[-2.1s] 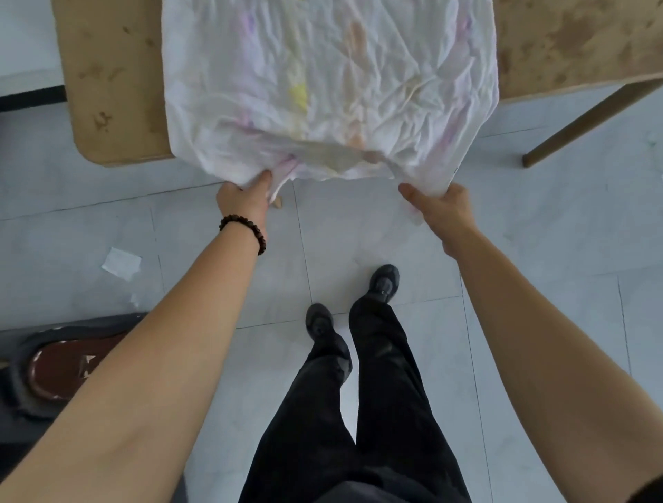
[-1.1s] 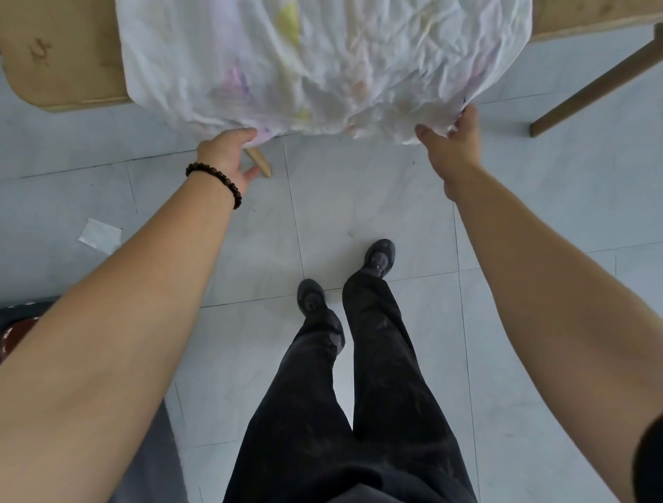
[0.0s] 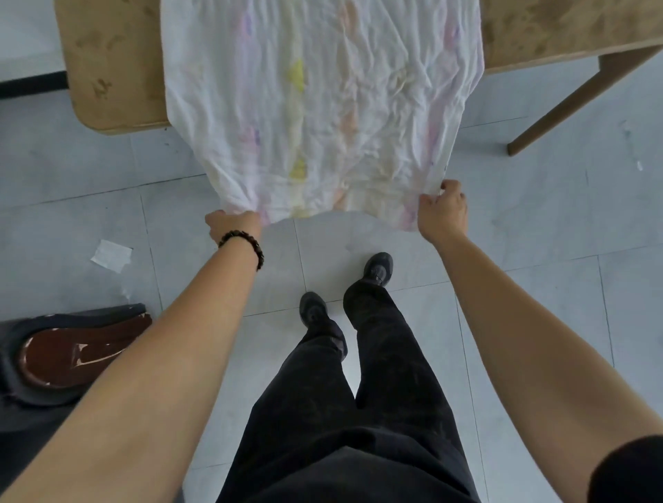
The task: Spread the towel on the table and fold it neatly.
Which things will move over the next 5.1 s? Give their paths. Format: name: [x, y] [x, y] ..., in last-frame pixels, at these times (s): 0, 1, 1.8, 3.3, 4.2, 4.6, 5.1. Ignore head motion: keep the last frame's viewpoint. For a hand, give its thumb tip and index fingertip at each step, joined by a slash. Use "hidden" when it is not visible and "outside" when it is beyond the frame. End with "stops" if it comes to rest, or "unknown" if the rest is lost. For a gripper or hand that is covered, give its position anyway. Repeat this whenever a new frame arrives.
white towel with pastel pattern: [321, 99] [321, 100] [352, 10] outside outside outside outside
left hand: [258, 214]/[230, 216] [258, 187]/[244, 186] [165, 211]/[170, 197] outside outside outside [275, 46]/[252, 19]
right hand: [425, 196]/[443, 186] [389, 162]/[403, 156] [564, 165]/[525, 161] outside outside outside [358, 59]/outside

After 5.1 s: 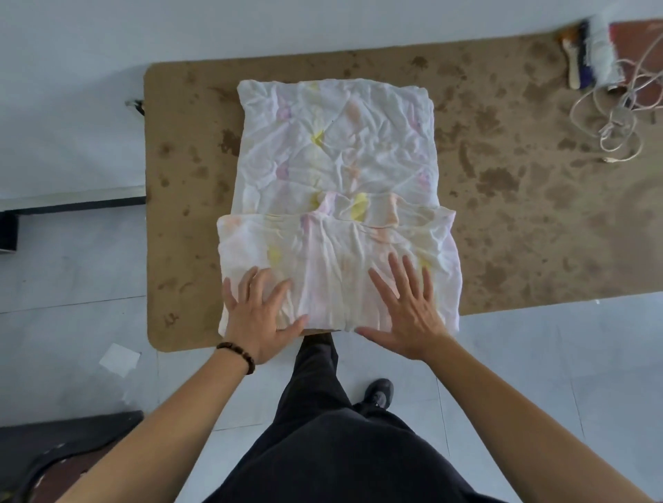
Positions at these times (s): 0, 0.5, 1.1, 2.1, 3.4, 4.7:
white towel with pastel pattern: [338, 209] [352, 235] [363, 204] [342, 159] [338, 139] [286, 158]
left hand: [303, 314]/[286, 282] [273, 346]/[286, 312] [271, 202]/[268, 196] [304, 158]/[283, 132] [303, 174]/[291, 153] [274, 134]/[248, 105]
right hand: [360, 324]/[375, 268] [458, 335]/[439, 313] [492, 182]/[481, 179] [363, 162]/[385, 126] [389, 116]/[386, 102] [295, 154]/[315, 119]

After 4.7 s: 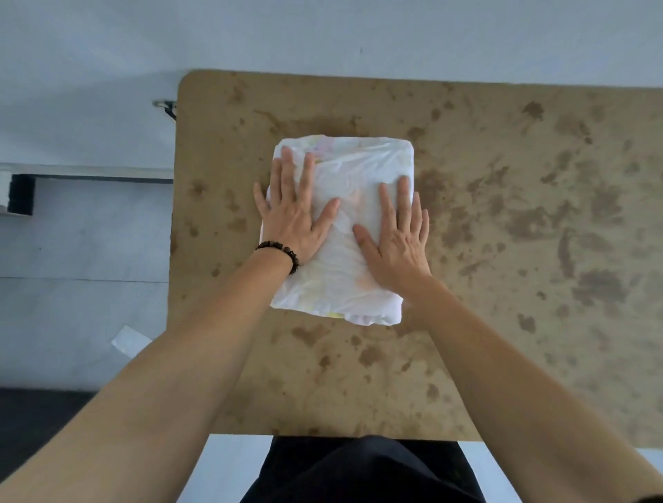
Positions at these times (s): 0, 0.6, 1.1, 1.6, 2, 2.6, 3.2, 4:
white towel with pastel pattern: [344, 228] [346, 285] outside outside outside outside outside outside
left hand: [335, 199]/[307, 155] [309, 289]/[289, 249] outside outside outside outside outside outside
right hand: [357, 226]/[389, 183] [371, 284]/[391, 240] outside outside outside outside outside outside

